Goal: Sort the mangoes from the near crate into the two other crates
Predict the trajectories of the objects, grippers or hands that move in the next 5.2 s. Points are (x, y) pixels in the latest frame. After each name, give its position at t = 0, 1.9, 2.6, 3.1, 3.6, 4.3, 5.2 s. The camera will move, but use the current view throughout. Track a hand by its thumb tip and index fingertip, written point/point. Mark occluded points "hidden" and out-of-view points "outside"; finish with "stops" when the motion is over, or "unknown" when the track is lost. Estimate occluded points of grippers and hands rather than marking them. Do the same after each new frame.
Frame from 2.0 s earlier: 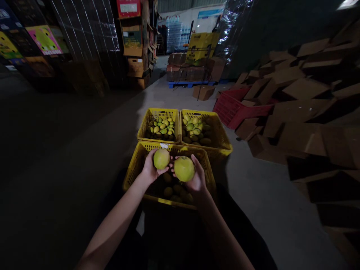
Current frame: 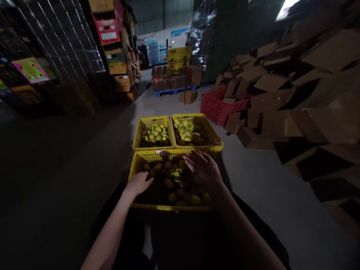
smooth yellow mango: hidden (194, 167) (209, 167) (204, 165) (186, 166) (179, 164) (179, 161)
large bumpy yellow mango: hidden hidden hidden (157, 191) (157, 162) (155, 166) (156, 158)
left hand: (153, 178)/(150, 178) (177, 166)/(176, 166) (182, 191)/(182, 193) (157, 192)/(156, 187) (154, 158)/(162, 156) (147, 154)/(157, 156) (165, 161)/(154, 151)
right hand: (201, 152)/(195, 150) (193, 156)/(190, 159) (210, 156)/(208, 159) (205, 154)/(202, 157) (190, 158)/(186, 155) (183, 158)/(177, 159) (179, 159)/(177, 158)

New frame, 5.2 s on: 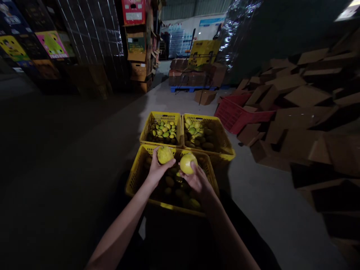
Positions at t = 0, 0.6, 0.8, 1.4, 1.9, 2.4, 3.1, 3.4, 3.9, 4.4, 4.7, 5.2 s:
smooth yellow mango: (188, 164) (192, 164) (193, 164) (187, 169) (187, 167) (171, 159) (172, 158) (174, 158) (172, 158) (169, 160) (170, 160) (172, 160)
large bumpy yellow mango: (165, 155) (173, 163) (173, 161) (167, 164) (165, 165) (167, 172) (190, 161) (192, 160) (192, 165) (186, 166) (188, 166) (190, 163)
left hand: (174, 160)/(163, 148) (184, 172)/(173, 154) (184, 172)/(173, 154) (162, 156)/(176, 161) (160, 157)/(170, 157) (164, 159)/(167, 154) (177, 168)/(171, 149) (176, 167)/(171, 151) (166, 155)/(169, 149) (167, 154)/(175, 161) (178, 170)/(173, 153) (174, 166)/(170, 155)
right hand: (190, 161)/(187, 159) (182, 170)/(193, 158) (184, 169)/(193, 158) (193, 159)/(181, 170) (191, 159)/(183, 163) (162, 182)/(169, 163) (184, 169)/(196, 158) (189, 169)/(196, 154) (201, 159)/(192, 157) (193, 160)/(183, 162) (178, 172)/(190, 160) (189, 168)/(193, 158)

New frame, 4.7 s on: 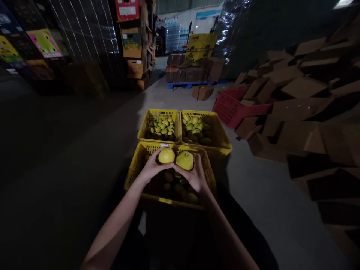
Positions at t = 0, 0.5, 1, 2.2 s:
left hand: (174, 165)/(169, 148) (170, 161)/(166, 151) (169, 157)/(170, 151) (171, 162)/(164, 146)
right hand: (174, 167)/(187, 155) (184, 163)/(189, 153) (191, 157)/(186, 153) (180, 162)/(193, 150)

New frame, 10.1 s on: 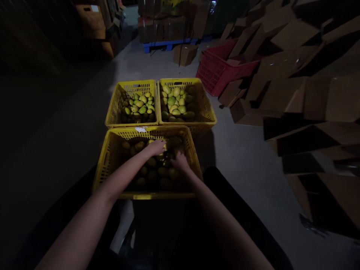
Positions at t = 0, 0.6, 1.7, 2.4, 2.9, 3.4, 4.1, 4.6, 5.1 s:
small green mango: hidden hidden hidden hidden hidden hidden (126, 142) (137, 147) (130, 147)
larger green mango: hidden hidden hidden hidden hidden hidden (149, 141) (160, 142) (156, 147)
left hand: (164, 149)/(166, 144) (140, 174)/(141, 171) (135, 164)/(134, 163) (134, 166)/(133, 165) (147, 158)/(151, 152) (156, 161)/(152, 159) (134, 154)/(127, 136) (143, 160)/(136, 138) (121, 137)/(139, 151)
right hand: (174, 157)/(178, 151) (175, 153)/(177, 147) (174, 149)/(178, 145) (167, 151)/(171, 142) (166, 161)/(165, 154) (166, 165)/(170, 161) (140, 155)/(151, 132) (151, 156)/(168, 128) (162, 132)/(147, 148)

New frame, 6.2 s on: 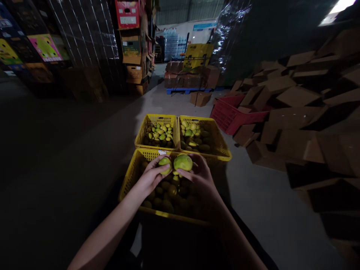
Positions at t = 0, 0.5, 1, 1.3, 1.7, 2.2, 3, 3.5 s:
small green mango: (165, 166) (157, 172) (164, 177) (164, 177) (163, 175) (176, 166) (168, 167) (167, 169)
larger green mango: (183, 164) (174, 168) (167, 163) (166, 160) (167, 157) (149, 155) (152, 166) (154, 165)
left hand: (170, 165)/(168, 157) (157, 158)/(166, 156) (163, 168)/(164, 167) (161, 164)/(161, 165) (160, 157)/(163, 158) (143, 147)/(149, 143) (149, 153)/(156, 155) (151, 155)/(154, 156)
right hand: (177, 171)/(186, 158) (172, 172)/(178, 157) (160, 185)/(159, 167) (162, 184)/(158, 168) (166, 182)/(162, 168) (172, 173)/(177, 162) (169, 174)/(171, 161) (172, 167)/(169, 167)

